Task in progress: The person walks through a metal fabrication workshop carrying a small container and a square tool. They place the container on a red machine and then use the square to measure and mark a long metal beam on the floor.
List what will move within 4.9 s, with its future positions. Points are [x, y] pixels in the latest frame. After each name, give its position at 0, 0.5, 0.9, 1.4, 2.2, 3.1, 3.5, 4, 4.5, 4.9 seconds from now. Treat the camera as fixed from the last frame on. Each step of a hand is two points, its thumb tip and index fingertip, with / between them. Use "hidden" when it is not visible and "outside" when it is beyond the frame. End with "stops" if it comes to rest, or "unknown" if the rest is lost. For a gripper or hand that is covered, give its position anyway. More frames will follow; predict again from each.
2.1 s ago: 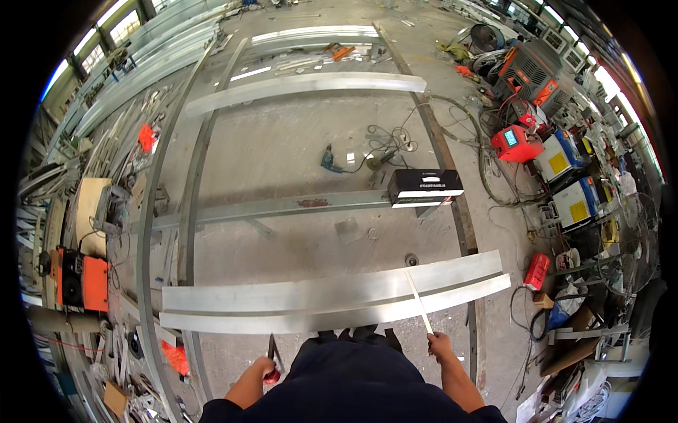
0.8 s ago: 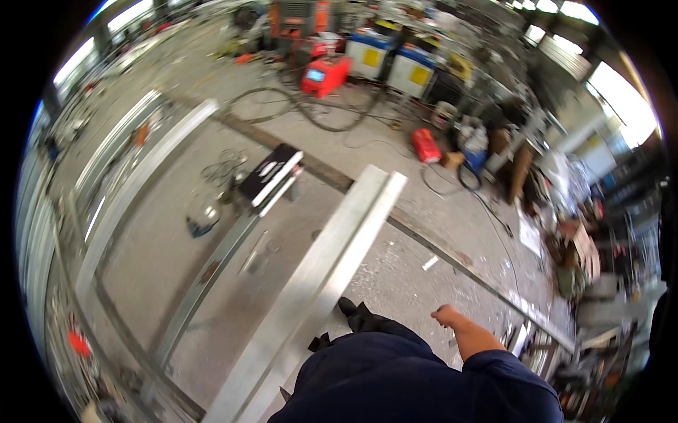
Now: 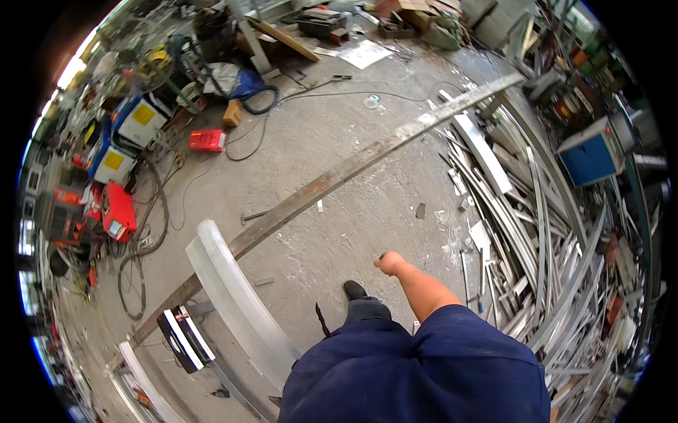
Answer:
metal triangle square: hidden hidden [249, 271] [270, 265] hidden [378, 211] [361, 211] [341, 213] [392, 235] [463, 243]
red tape measure: hidden hidden [234, 288] hidden hidden hidden hidden hidden hidden [450, 238]
right hand: [373, 267]/[380, 267] [425, 298]/[425, 303] [403, 346]/[401, 350] [384, 382]/[383, 382] [441, 345]/[436, 344] [405, 364]/[399, 363] [392, 366]/[386, 366] [415, 363]/[409, 362] [427, 367]/[422, 367] [464, 368]/[458, 368]

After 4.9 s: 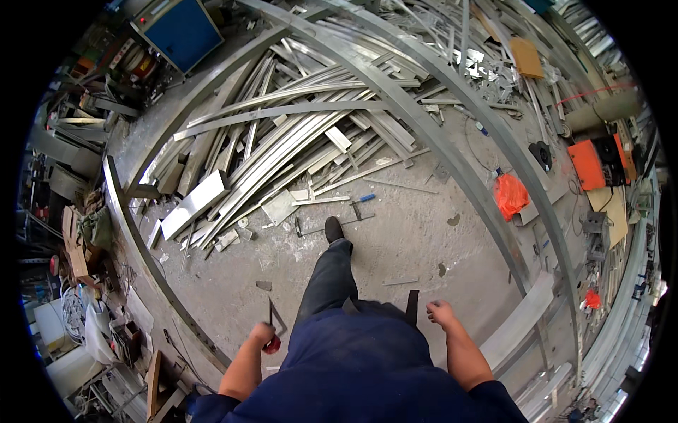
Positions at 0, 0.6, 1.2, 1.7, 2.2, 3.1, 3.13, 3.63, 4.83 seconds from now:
metal triangle square: [274, 315] [278, 291] [300, 215] [287, 241] [300, 255] [307, 371] [307, 373] [355, 391] outside
red tape measure: [271, 345] [282, 323] [302, 254] [280, 282] [302, 333] [328, 386] [330, 388] hidden [321, 417]
left hand: [273, 329]/[271, 332] [279, 303]/[277, 310] [302, 228]/[295, 237] [285, 258]/[279, 265] [304, 273]/[296, 280] [317, 376]/[320, 379] [318, 379]/[321, 382] [366, 388]/[372, 388] [320, 422]/[323, 418]
right hand: [427, 305]/[427, 307] [404, 205]/[405, 209] [457, 190]/[456, 196] [449, 198]/[447, 205] [439, 192]/[442, 199] [401, 226]/[407, 226] [397, 226]/[402, 225] [244, 237]/[248, 232] [189, 387]/[188, 381]

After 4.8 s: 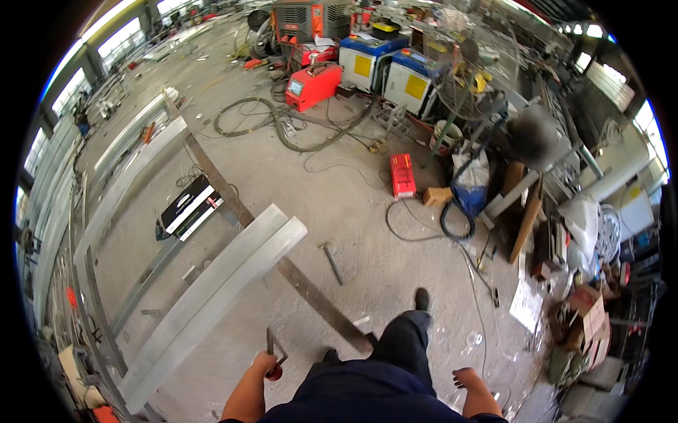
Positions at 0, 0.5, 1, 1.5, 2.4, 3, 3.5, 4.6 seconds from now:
metal triangle square: [274, 345] [283, 340] [299, 219] [269, 145] [224, 145] [184, 109] [173, 101] [167, 101]
red tape measure: [274, 372] [298, 367] [313, 246] [275, 160] [208, 122] [186, 110] [174, 100] [170, 94]
left hand: [275, 358]/[273, 359] [293, 357]/[288, 362] [306, 228]/[306, 235] [271, 149]/[271, 155] [228, 145]/[231, 147] [187, 108]/[188, 110] [175, 100]/[176, 99] [169, 97]/[169, 99]
right hand: [452, 373]/[452, 376] [458, 241]/[457, 245] [412, 194]/[412, 198] [401, 138]/[403, 143] [281, 76]/[283, 79] [249, 79]/[252, 80] [213, 63]/[214, 65] [190, 89]/[190, 90]

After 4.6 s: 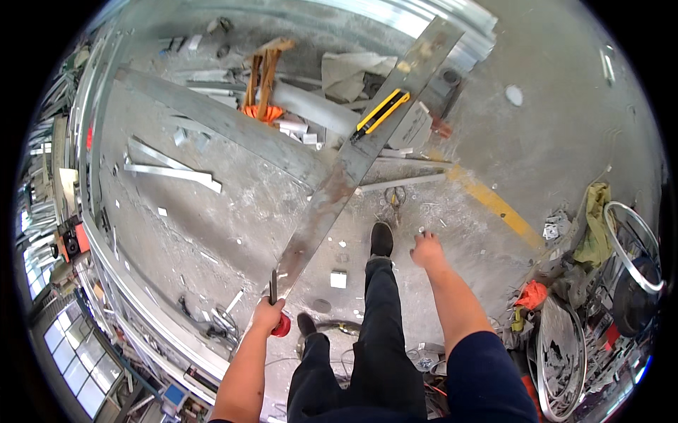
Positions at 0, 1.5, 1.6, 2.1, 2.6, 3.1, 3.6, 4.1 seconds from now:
metal triangle square: [274, 287] [340, 377] [321, 392] outside outside outside outside outside
red tape measure: [281, 325] [344, 401] [349, 410] outside outside outside outside outside
long aluminium angle strip: [400, 182] [400, 292] [375, 305] [336, 358] [260, 405] [249, 419] outside outside
left hand: [282, 301]/[274, 304] [337, 392]/[336, 385] [335, 407]/[336, 403] outside outside outside outside outside
right hand: [414, 251]/[418, 238] [447, 300]/[446, 288] [427, 311]/[426, 295] [373, 363]/[372, 349] [259, 399]/[256, 391] [246, 414]/[241, 407] outside/[235, 420] [236, 422]/[237, 419]

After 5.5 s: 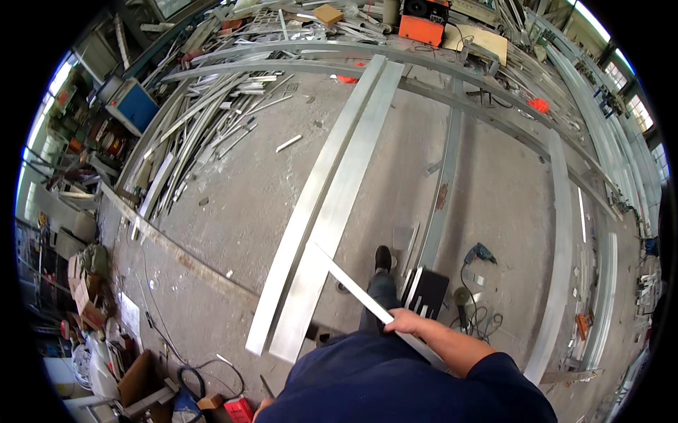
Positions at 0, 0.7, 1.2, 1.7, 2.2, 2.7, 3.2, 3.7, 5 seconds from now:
metal triangle square: [267, 388] [285, 215] [329, 156] [353, 142] [396, 153] [399, 174] [412, 186] [418, 203] [398, 132]
red tape measure: hidden [278, 256] [325, 197] [375, 186] [431, 186] [440, 195] hidden hidden [418, 160]
long aluminium angle strip: [358, 292] [403, 204] [413, 151] [397, 127] [407, 141] [413, 160] [405, 164] [424, 99] [448, 101]
left hand: [281, 398]/[279, 402] [286, 234]/[276, 239] [335, 184]/[328, 189] [377, 170]/[373, 180] [425, 174]/[425, 183] [431, 185]/[430, 194] [431, 205]/[424, 209] [425, 221]/[420, 225] [406, 152]/[404, 153]
right hand: [384, 330]/[385, 321] [424, 248]/[421, 252] [445, 186]/[445, 188] [442, 124]/[440, 125] [442, 120]/[439, 123] [441, 127]/[442, 127] [434, 147]/[432, 145] [434, 123]/[438, 127] [433, 107]/[437, 99]

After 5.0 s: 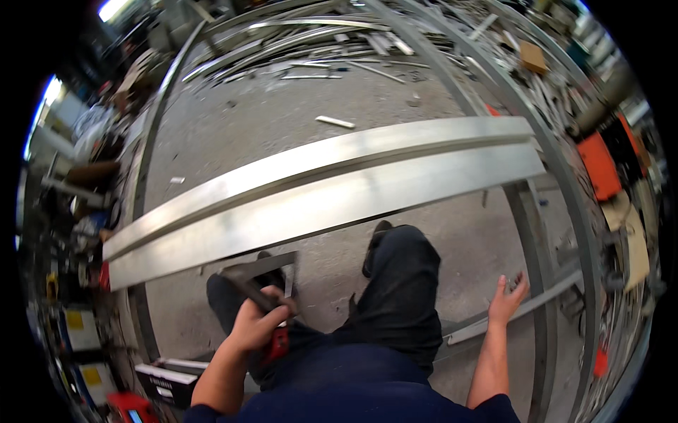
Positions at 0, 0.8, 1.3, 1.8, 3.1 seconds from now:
metal triangle square: [269, 277] [366, 169] [393, 160] [390, 165] [327, 226]
red tape measure: [278, 343] [270, 318] [273, 259] [277, 273] [304, 332]
wide aluminium beam: [323, 207] [323, 207] [211, 239] [205, 256] [192, 277]
left hand: [288, 310]/[287, 306] [265, 281]/[278, 281] [252, 235]/[266, 241] [258, 247]/[272, 254] [293, 307]/[306, 313]
right hand: [503, 278]/[523, 273] [379, 177]/[389, 165] [405, 177]/[415, 166] [402, 186]/[416, 176] [318, 316]/[313, 282]

